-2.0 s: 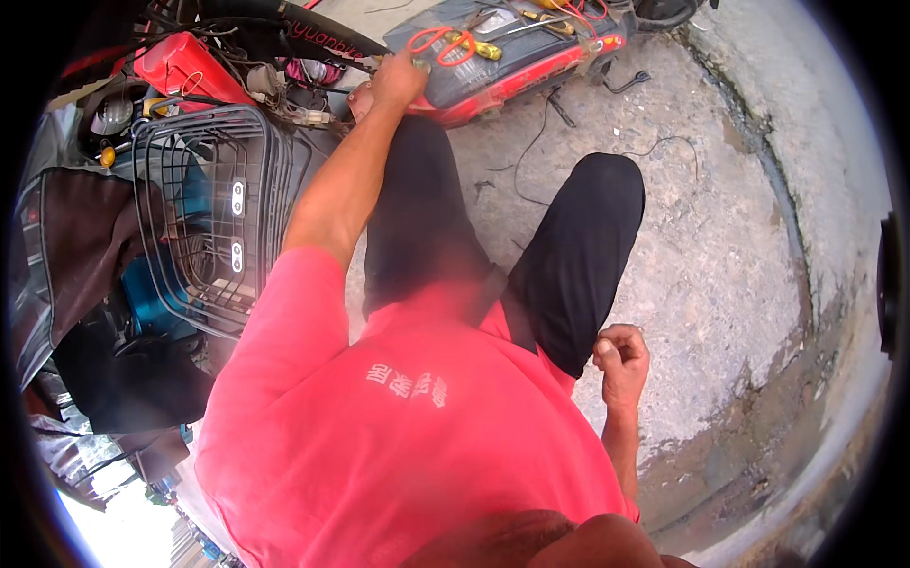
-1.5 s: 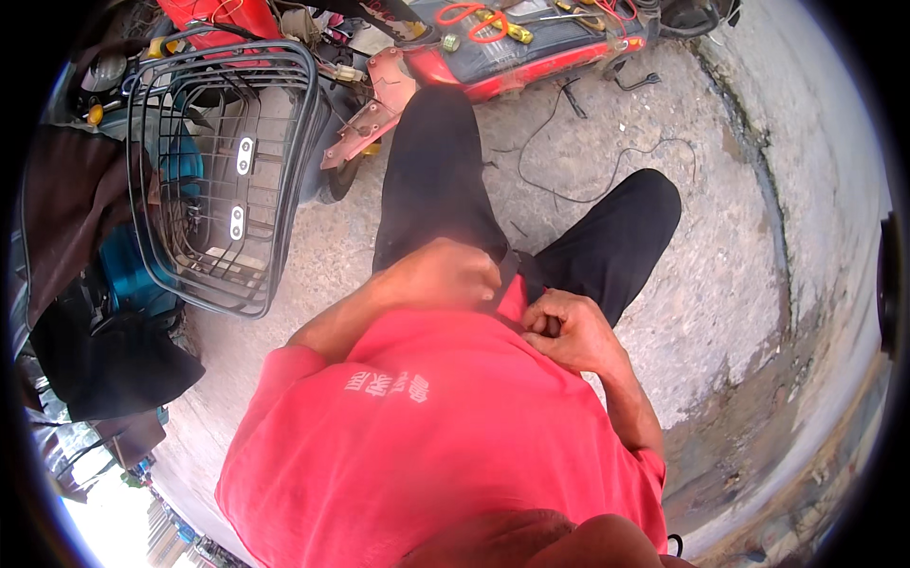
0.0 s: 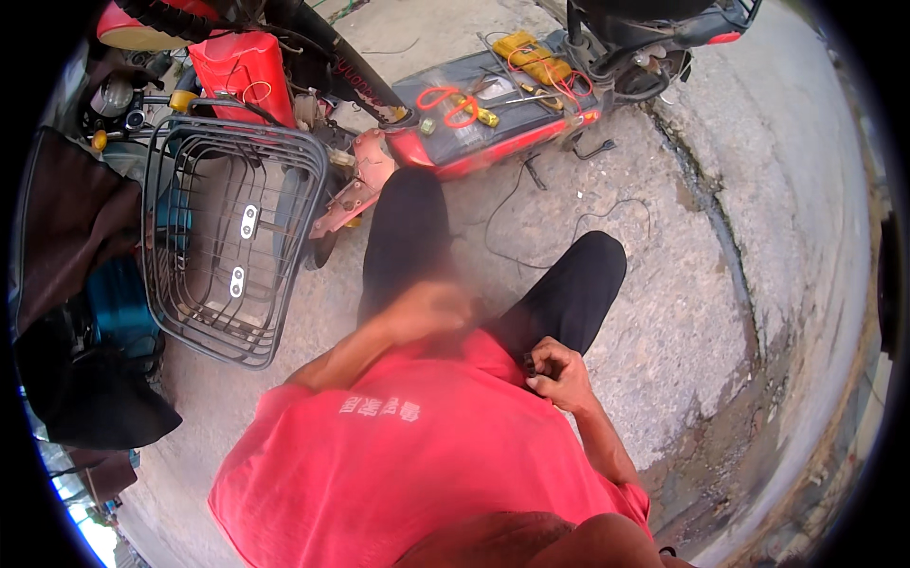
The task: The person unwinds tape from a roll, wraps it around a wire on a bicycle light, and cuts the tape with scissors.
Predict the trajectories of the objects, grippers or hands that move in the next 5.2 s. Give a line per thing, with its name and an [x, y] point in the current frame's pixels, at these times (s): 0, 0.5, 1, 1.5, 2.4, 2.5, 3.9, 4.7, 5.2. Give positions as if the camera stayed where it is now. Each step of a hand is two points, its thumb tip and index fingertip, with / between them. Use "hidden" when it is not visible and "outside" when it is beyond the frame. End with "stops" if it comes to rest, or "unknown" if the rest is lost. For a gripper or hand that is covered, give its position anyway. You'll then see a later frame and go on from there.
left hand: [459, 323]/[464, 317] [414, 328]/[418, 321] [353, 350]/[359, 340] [349, 351]/[352, 337] [474, 280]/[474, 273] [473, 284]/[473, 278] [482, 305]/[486, 301] [468, 322]/[472, 317] [461, 336]/[466, 319]
right hand: [525, 381]/[530, 368] [658, 473]/[656, 450] [742, 520]/[750, 503] [729, 430]/[722, 387] [512, 387]/[521, 378] [509, 384]/[516, 375] [482, 388]/[468, 372] [490, 386]/[472, 376] [497, 379]/[480, 368]

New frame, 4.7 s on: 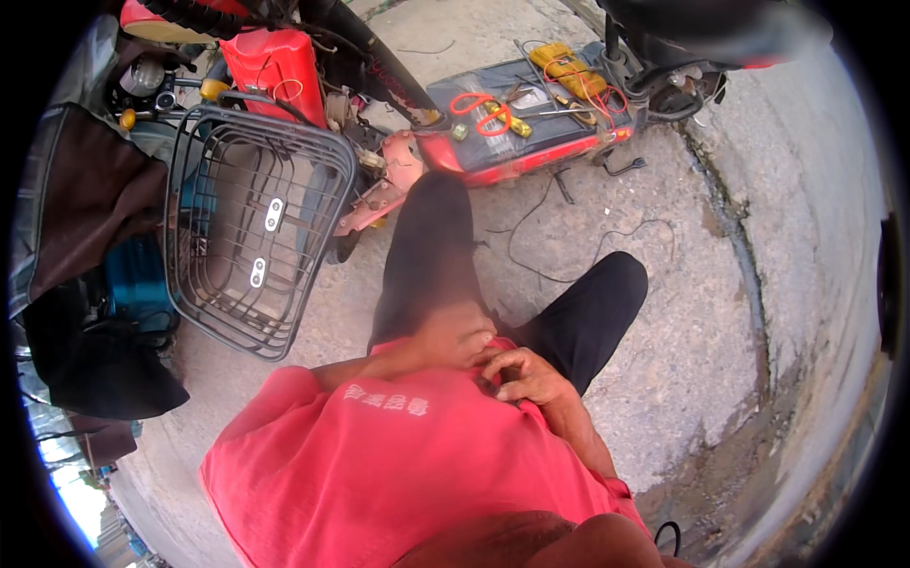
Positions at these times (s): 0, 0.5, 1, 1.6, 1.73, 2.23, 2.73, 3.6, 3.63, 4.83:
left hand: [484, 333]/[489, 328] [476, 346]/[483, 329] [496, 329]/[496, 322] [498, 343]/[499, 333] [500, 347]/[501, 335] [501, 339]/[503, 332] [493, 356]/[509, 352] [497, 364]/[518, 355] [498, 365]/[520, 356] [506, 389]/[529, 354]
right hand: [499, 398]/[483, 386] [508, 392]/[492, 380] [488, 378]/[480, 377] [492, 372]/[480, 373] [494, 368]/[481, 371] [493, 371]/[483, 378] [491, 375]/[477, 372] [486, 383]/[479, 385] [486, 383]/[479, 385] [482, 372]/[483, 358]

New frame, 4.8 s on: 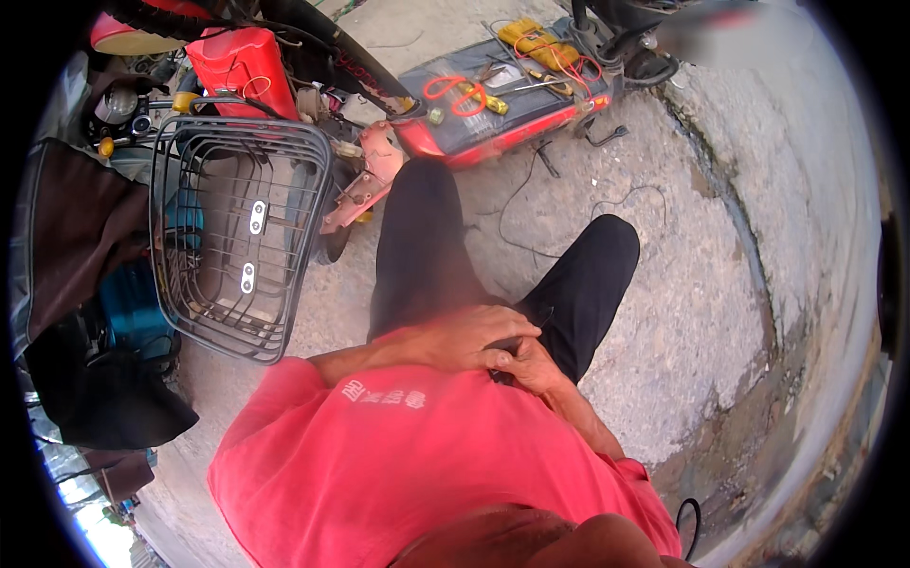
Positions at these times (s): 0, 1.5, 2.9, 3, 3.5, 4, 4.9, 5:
small roll of clear tape with green-printed core: [435, 116] [435, 116] [436, 114] [436, 117] [511, 120] [573, 132] stops
left hand: [511, 367]/[531, 330] [453, 334]/[458, 319] [439, 122]/[424, 116] [437, 122]/[422, 117] [502, 128]/[497, 114] [560, 145]/[566, 124] [556, 115]/[559, 116] [557, 114]/[557, 120]
right hand: [485, 353]/[485, 340] [515, 393]/[515, 377] [510, 130]/[505, 135] [511, 129]/[506, 134] [539, 119]/[535, 102] [585, 142]/[583, 123] [590, 124]/[565, 128] [589, 125]/[564, 128]

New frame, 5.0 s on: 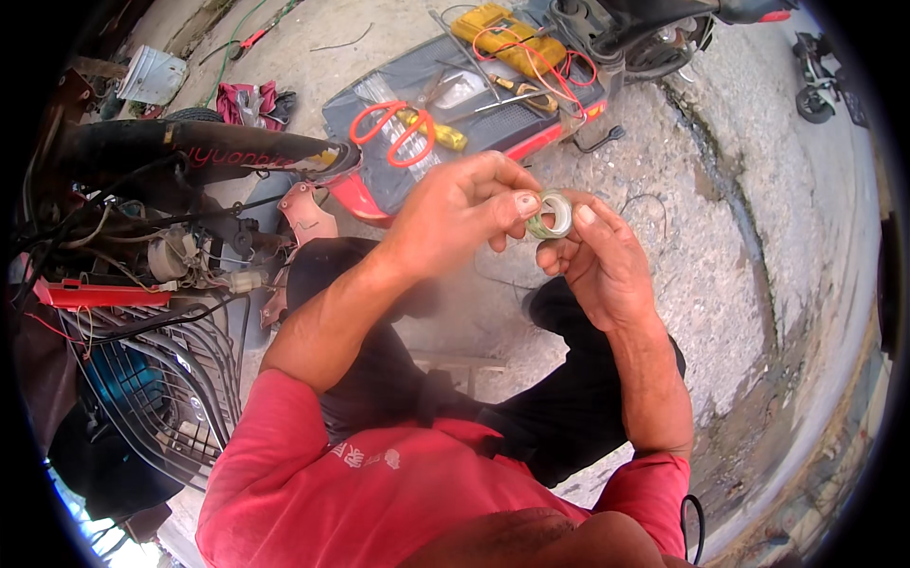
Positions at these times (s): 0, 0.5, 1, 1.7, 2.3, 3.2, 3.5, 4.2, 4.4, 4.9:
small roll of clear tape with green-printed core: [549, 216] [545, 219] [547, 211] [550, 231] [551, 234] [550, 225] [552, 231] stops
left hand: [531, 198]/[533, 191] [529, 197]/[526, 194] [532, 238]/[540, 185] [528, 261]/[528, 225] [530, 242]/[535, 215] [529, 241]/[540, 195] [531, 243]/[538, 202] [533, 253]/[540, 218] [532, 252]/[541, 224] [533, 255]/[544, 234]
right hand: [584, 206]/[545, 200] [582, 205]/[537, 197] [577, 219]/[542, 195] [547, 254]/[533, 213] [563, 231]/[531, 204] [582, 217]/[532, 217] [583, 217]/[535, 236] [572, 222]/[535, 220] [566, 223]/[535, 222] [565, 224]/[540, 231]

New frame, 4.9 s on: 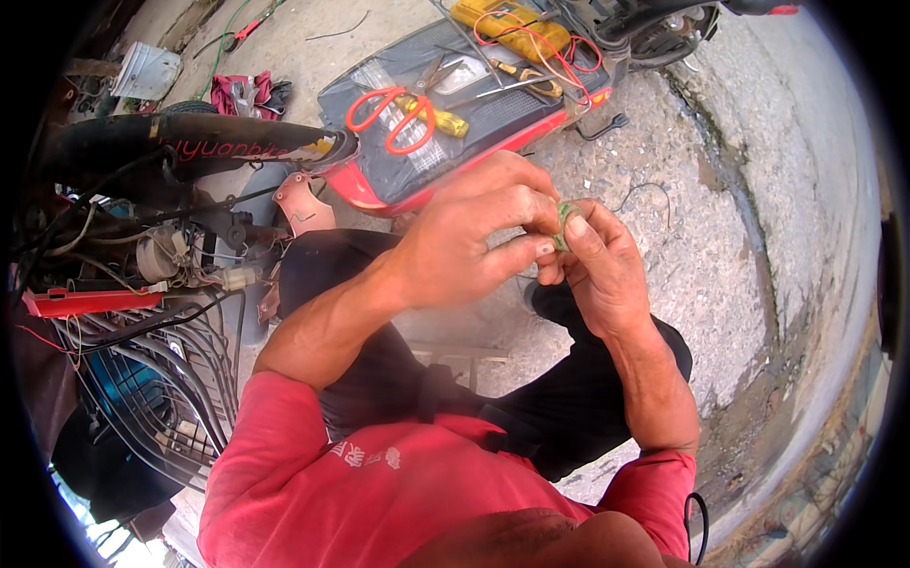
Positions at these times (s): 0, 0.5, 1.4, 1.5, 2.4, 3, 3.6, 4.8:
left hand: [540, 247]/[552, 224] [539, 252]/[550, 230] [540, 258]/[547, 238] [541, 254]/[548, 233] [536, 230]/[537, 220] [520, 229]/[516, 221] [523, 218]/[521, 211] [523, 217]/[512, 206]
right hand: [574, 214]/[547, 220] [573, 219]/[548, 226] [579, 223]/[551, 230] [580, 223]/[552, 227] [563, 228]/[579, 210] [547, 244]/[560, 218] [552, 238]/[554, 210] [552, 244]/[556, 210]

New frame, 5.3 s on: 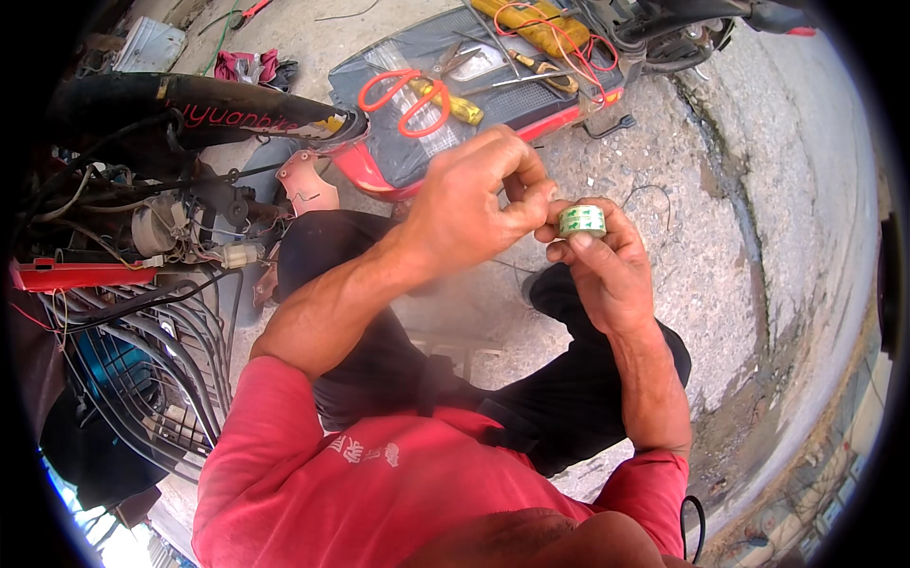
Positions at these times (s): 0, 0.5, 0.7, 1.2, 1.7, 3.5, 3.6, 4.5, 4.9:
small roll of clear tape with green-printed core: [582, 223] [600, 225] [607, 215] [609, 204] [612, 209] [592, 226] [593, 226] [589, 229] [583, 238]
left hand: [539, 192]/[529, 182] [530, 171]/[518, 161] [524, 159]/[513, 152] [515, 146]/[503, 142] [504, 134]/[493, 130] [469, 104]/[464, 109] [468, 103]/[464, 108] [457, 95]/[459, 109] [456, 95]/[460, 110]
right hand: [578, 236]/[569, 205] [598, 227]/[586, 191] [604, 220]/[589, 184] [606, 216]/[594, 186] [611, 215]/[598, 181] [597, 252]/[580, 231] [595, 252]/[580, 230] [578, 265]/[582, 232] [580, 273]/[579, 246]

